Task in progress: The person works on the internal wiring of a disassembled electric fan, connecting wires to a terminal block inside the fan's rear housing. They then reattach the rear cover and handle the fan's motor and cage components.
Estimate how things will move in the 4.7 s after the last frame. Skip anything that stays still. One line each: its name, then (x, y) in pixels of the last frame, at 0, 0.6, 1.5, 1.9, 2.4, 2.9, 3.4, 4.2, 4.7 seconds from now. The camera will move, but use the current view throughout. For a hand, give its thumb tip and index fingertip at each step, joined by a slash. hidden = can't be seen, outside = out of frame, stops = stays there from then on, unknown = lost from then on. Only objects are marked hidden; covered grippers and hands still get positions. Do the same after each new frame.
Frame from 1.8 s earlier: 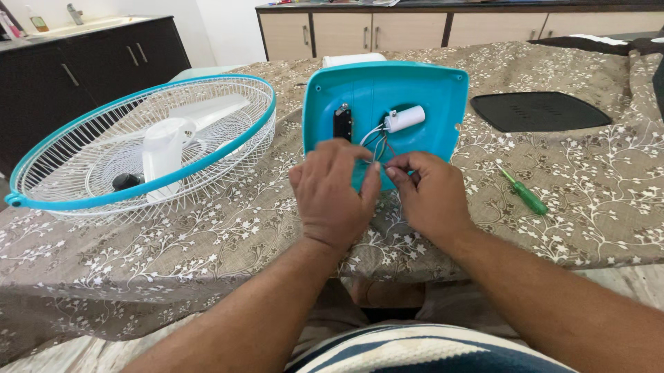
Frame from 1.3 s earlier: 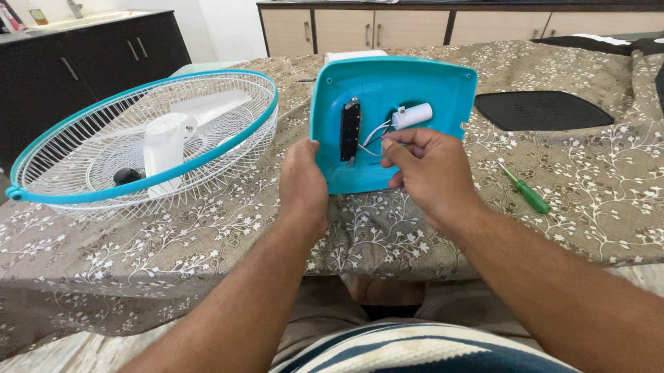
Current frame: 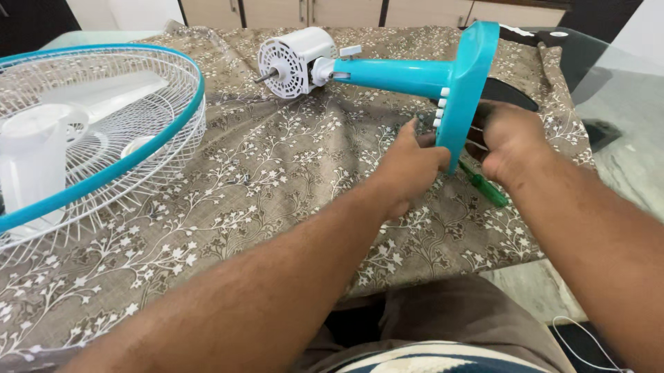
teal fan base with stand, motor and wiring: (441, 83) (446, 86) (442, 84) (445, 84) (445, 83) (442, 90) (430, 95) (336, 123) (346, 128)
left hand: (447, 163)/(414, 119) (449, 160)/(436, 123) (453, 153)/(428, 116) (457, 161)/(439, 120) (458, 152)/(438, 91) (464, 144)/(437, 99) (427, 116)/(409, 105) (244, 143)/(249, 114) (299, 139)/(244, 128)
right hand: (479, 104)/(465, 100) (494, 113)/(477, 103) (493, 119)/(473, 113) (481, 118)/(474, 116) (484, 114)/(476, 117) (474, 114)/(468, 116) (462, 101)/(455, 103) (369, 116)/(362, 107) (320, 137)/(320, 130)

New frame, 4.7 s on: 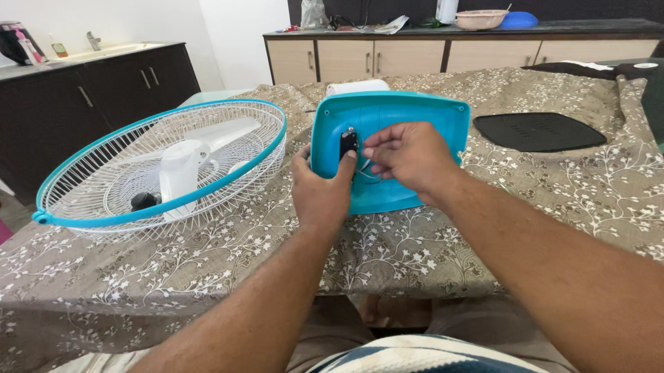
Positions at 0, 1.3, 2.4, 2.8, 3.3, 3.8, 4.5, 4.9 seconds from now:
left hand: (351, 154)/(310, 148) (347, 163)/(316, 169) stops
right hand: (367, 154)/(367, 148) (361, 154)/(381, 133) (358, 149)/(361, 136) (362, 144)/(364, 147) (361, 152)/(366, 140) (362, 148)/(366, 145) (387, 139)/(390, 130) (427, 184)/(426, 186)

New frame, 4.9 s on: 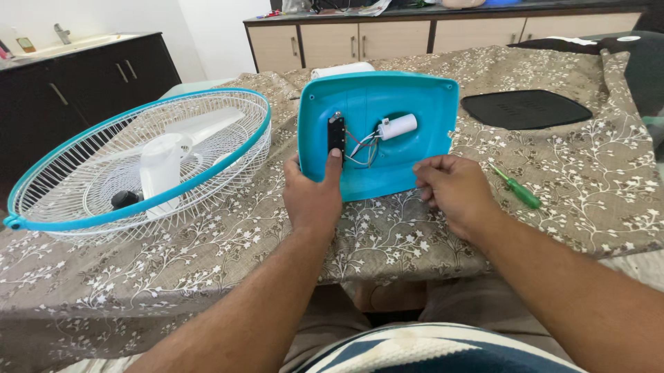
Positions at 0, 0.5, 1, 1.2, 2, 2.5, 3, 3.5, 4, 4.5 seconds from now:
left hand: (337, 153)/(307, 158) (336, 154)/(303, 157) (336, 154)/(308, 160) (336, 154)/(307, 159) (336, 155)/(308, 160) (363, 175)/(323, 143) (381, 182)/(367, 176) (369, 180)/(360, 180) (367, 178)/(363, 164) (373, 176)/(365, 164)
right hand: (416, 170)/(415, 172) (389, 157)/(384, 157) (367, 155)/(376, 157) (365, 157)/(376, 155) (386, 158)/(383, 167) (385, 162)/(378, 166) (377, 166)/(366, 169) (370, 164)/(360, 169) (373, 164)/(362, 168) (378, 166)/(364, 170)

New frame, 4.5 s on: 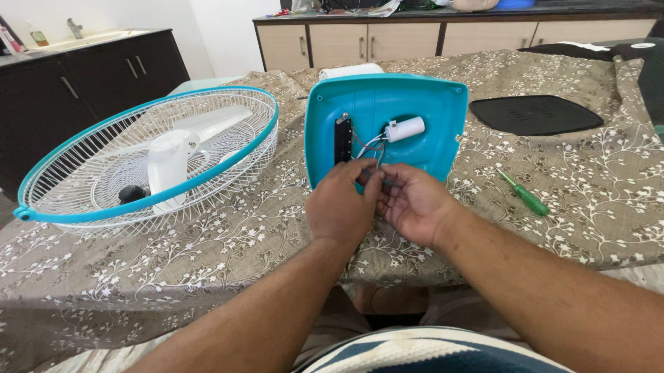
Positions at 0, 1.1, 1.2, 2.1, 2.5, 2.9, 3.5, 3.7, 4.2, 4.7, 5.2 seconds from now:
left hand: (380, 175)/(372, 163) (337, 153)/(331, 164) (340, 154)/(336, 161) (368, 170)/(360, 177) (364, 164)/(358, 174) (350, 159)/(349, 169) (370, 176)/(358, 192) (378, 186)/(365, 196) (377, 183)/(363, 194) (376, 190)/(364, 187) (374, 189)/(363, 182)
right hand: (385, 165)/(371, 169) (361, 170)/(369, 161) (360, 166)/(364, 158) (372, 178)/(372, 178) (386, 170)/(390, 163) (374, 168)/(374, 176) (399, 165)/(391, 172) (396, 168)/(390, 175) (393, 170)/(390, 170) (394, 163)/(389, 169) (383, 156)/(383, 162)

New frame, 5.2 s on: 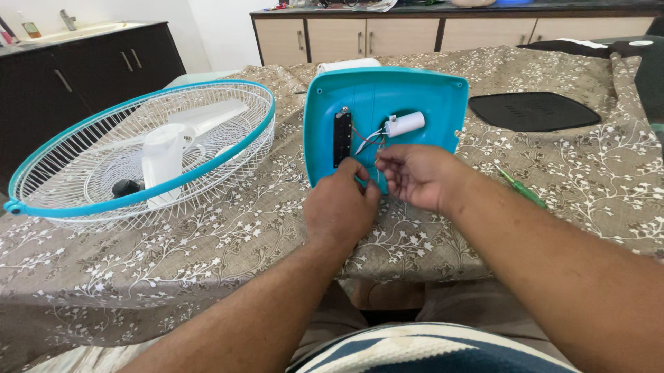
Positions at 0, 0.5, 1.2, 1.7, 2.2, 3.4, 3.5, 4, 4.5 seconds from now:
left hand: (373, 185)/(361, 178) (365, 173)/(350, 167) (365, 171)/(350, 164) (353, 164)/(310, 133) (346, 160)/(293, 134) (347, 160)/(298, 134) (345, 161)/(297, 135) (341, 159)/(292, 135) (364, 173)/(355, 176)
right hand: (382, 152)/(382, 158) (370, 144)/(366, 149) (368, 155)/(366, 149) (361, 156)/(362, 150) (356, 155)/(361, 152) (356, 140)/(358, 139) (357, 140)/(359, 139) (366, 169)/(370, 169) (378, 176)/(374, 173)

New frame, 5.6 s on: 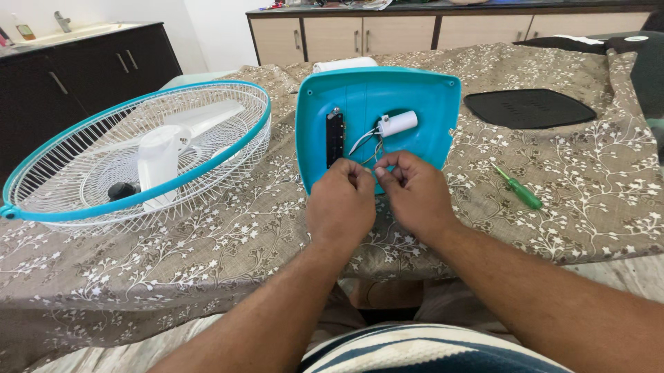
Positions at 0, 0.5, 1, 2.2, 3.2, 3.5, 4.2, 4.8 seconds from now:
left hand: (368, 172)/(362, 178) (370, 174)/(363, 184) (370, 176)/(366, 185) (332, 167)/(303, 157) stops
right hand: (377, 172)/(379, 170) (376, 173)/(378, 170) (378, 175)/(380, 169) (351, 161)/(353, 157) (352, 159)/(353, 162) (350, 158)/(352, 160) (345, 165)/(341, 147) (345, 162)/(346, 155)

